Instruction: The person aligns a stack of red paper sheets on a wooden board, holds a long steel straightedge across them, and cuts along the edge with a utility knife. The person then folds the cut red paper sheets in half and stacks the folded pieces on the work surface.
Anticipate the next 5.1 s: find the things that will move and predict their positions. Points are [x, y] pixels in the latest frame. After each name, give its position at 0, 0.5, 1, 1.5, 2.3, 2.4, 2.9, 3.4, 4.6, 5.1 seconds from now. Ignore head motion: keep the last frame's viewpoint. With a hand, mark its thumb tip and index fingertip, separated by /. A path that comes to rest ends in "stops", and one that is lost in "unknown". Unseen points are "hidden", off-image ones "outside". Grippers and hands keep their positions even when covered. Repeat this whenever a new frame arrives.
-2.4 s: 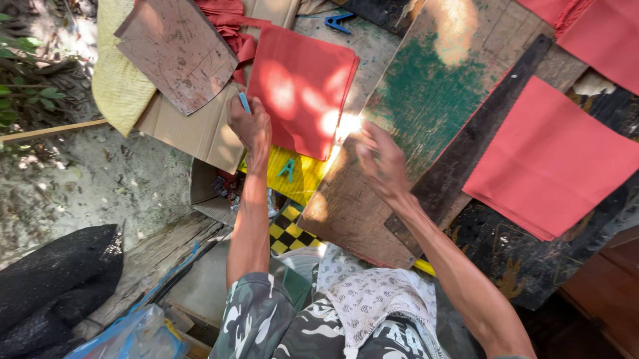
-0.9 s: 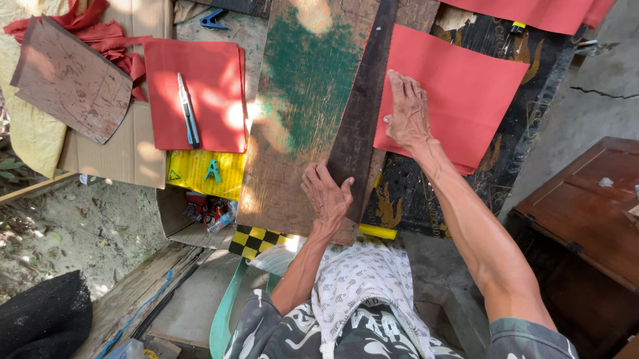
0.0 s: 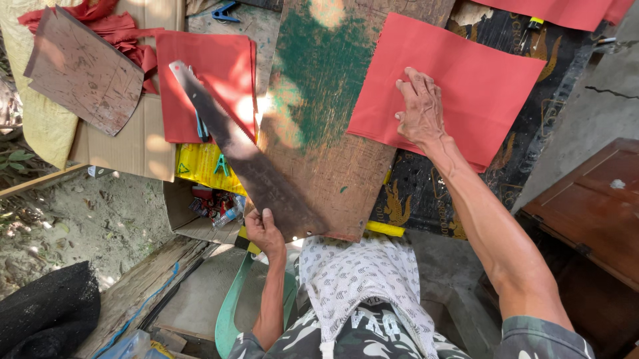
stack of large red sheets: [442, 92] [452, 107] [476, 103] [476, 103] [470, 83] [470, 82] [467, 80] [462, 74] [464, 89] [475, 100]
left hand: [267, 208]/[263, 208] [340, 154]/[332, 145] [389, 123]/[374, 105] [393, 102]/[394, 73] [387, 101]/[401, 66] [388, 101]/[403, 65] [384, 102]/[401, 66] [379, 104]/[395, 69] [383, 84]/[387, 78] [391, 93]/[394, 83]
right hand: [402, 116]/[400, 83] [403, 122]/[403, 87] [412, 126]/[414, 91] [412, 128]/[413, 92] [441, 66]/[454, 35] [442, 65]/[457, 44] [435, 56]/[443, 35] [405, 47]/[410, 20] [519, 126]/[542, 124] [517, 135]/[520, 141]

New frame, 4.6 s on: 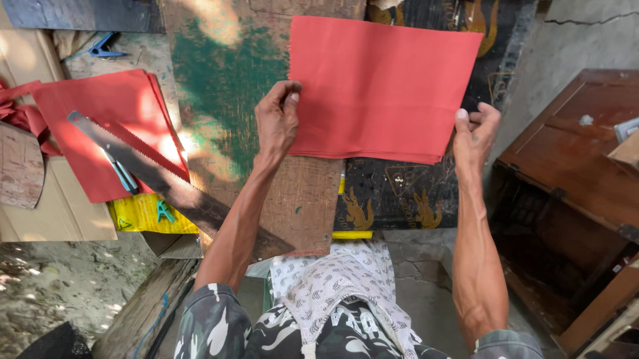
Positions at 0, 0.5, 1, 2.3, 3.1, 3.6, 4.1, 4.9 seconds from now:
stack of large red sheets: [377, 91] [387, 98] [387, 100] [384, 94] [386, 103] [251, 100] [245, 112] [246, 114]
left hand: [294, 93]/[297, 85] [307, 101]/[307, 88] [306, 104]/[307, 89] [300, 102]/[290, 67] [299, 112]/[291, 82] [153, 125]/[122, 88] [170, 126]/[153, 97] [139, 251]/[132, 250]
right hand: [459, 105]/[485, 97] [461, 114]/[466, 121] [445, 123]/[474, 112] [464, 73]/[470, 65] [446, 102]/[459, 94] [341, 112]/[353, 93] [322, 116]/[337, 102] [323, 125]/[345, 96]

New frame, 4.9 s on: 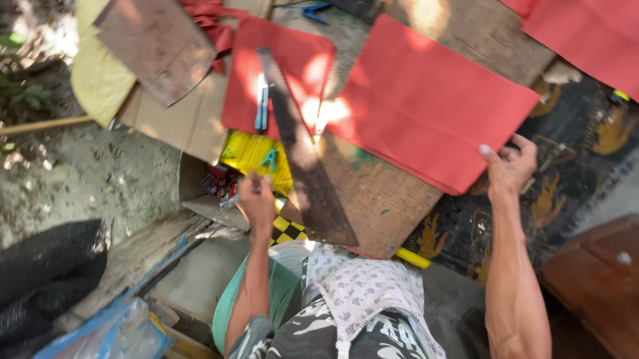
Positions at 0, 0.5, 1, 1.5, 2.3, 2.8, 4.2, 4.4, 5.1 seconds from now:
scratched brown template sheet: [156, 45] [163, 47] [369, 64] [409, 106] [404, 101] [440, 105] [406, 101] stops
left hand: [266, 176]/[259, 173] [182, 78]/[149, 87] [307, 93]/[291, 90] [352, 119]/[343, 110] [313, 128]/[309, 125] [339, 151]/[340, 145] [372, 76]/[365, 70] [371, 73]/[363, 67] [303, 160]/[293, 154]
right hand: [482, 142]/[514, 127] [496, 151]/[539, 140] [470, 113]/[438, 92] [435, 116]/[448, 101] [440, 112]/[454, 96] [465, 132]/[482, 108] [438, 132]/[439, 132] stops

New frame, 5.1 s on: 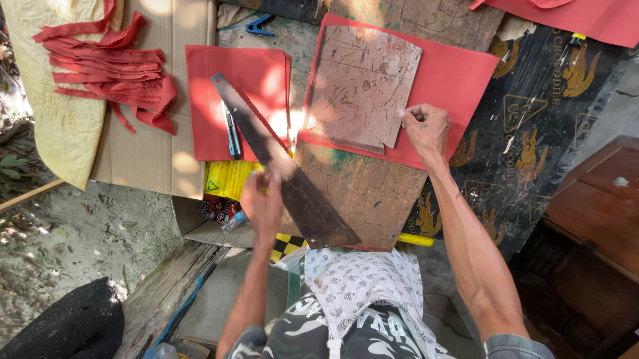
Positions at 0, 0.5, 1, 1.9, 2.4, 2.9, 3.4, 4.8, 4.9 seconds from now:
dark steel saw blade straightedge: [282, 170] [286, 174] [287, 177] [289, 182] [289, 180] [289, 179] [290, 182] [423, 154] [422, 154]
left hand: [278, 174]/[267, 170] [309, 198]/[279, 195] [295, 196]/[286, 196] [295, 200]/[287, 199] [295, 200]/[288, 201] [295, 199]/[288, 201] [295, 205]/[287, 201] [391, 197]/[391, 191] [391, 196]/[390, 191]
right hand: [403, 112]/[405, 115] [413, 120]/[417, 119] [413, 135]/[417, 108] [399, 147]/[420, 101] [394, 155]/[416, 100] [396, 154]/[415, 103] [397, 155]/[417, 103] [424, 131]/[439, 82] [421, 132]/[438, 80]

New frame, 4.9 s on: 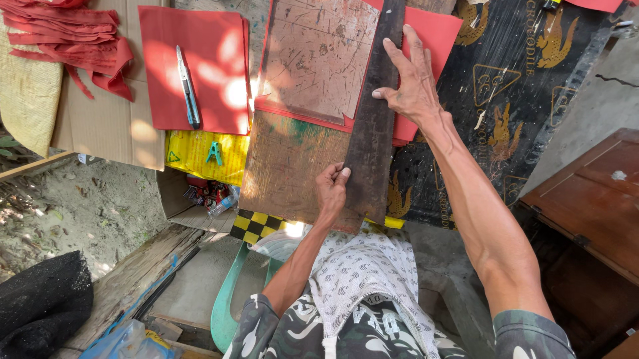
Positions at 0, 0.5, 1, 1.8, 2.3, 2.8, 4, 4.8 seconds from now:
blue utility knife: [188, 88] [188, 88] [188, 88] [188, 71] [187, 60] outside outside outside
dark steel saw blade straightedge: [375, 122] [375, 121] [374, 120] [377, 97] [372, 92] stops
left hand: [347, 169]/[348, 164] [348, 167]/[348, 164] [348, 165]/[348, 163] [202, 72]/[185, 67] [172, 38]/[166, 31] outside outside outside
right hand: [370, 96]/[383, 37] [365, 110]/[384, 32] [367, 122]/[385, 30] [369, 113]/[388, 28] outside outside outside outside

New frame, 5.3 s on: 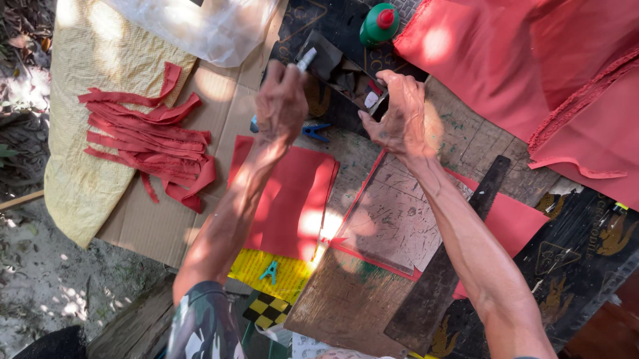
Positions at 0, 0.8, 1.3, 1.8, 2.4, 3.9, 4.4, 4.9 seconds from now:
blue utility knife: [284, 90] [286, 92] [291, 93] [297, 101] [290, 96] [257, 118] [375, 335] [394, 339]
left hand: [311, 78]/[302, 83] [308, 72]/[312, 83] [308, 69]/[310, 78] [308, 79]/[304, 78] [307, 72]/[308, 89] [269, 120]/[269, 139] [392, 331]/[379, 320] [412, 339]/[395, 330]
right hand: [360, 114]/[376, 71] [360, 112]/[378, 72] [361, 112]/[379, 73] [361, 115]/[380, 75] [360, 115]/[380, 75] [380, 136]/[416, 91] [458, 287]/[499, 236] [449, 279]/[489, 227]

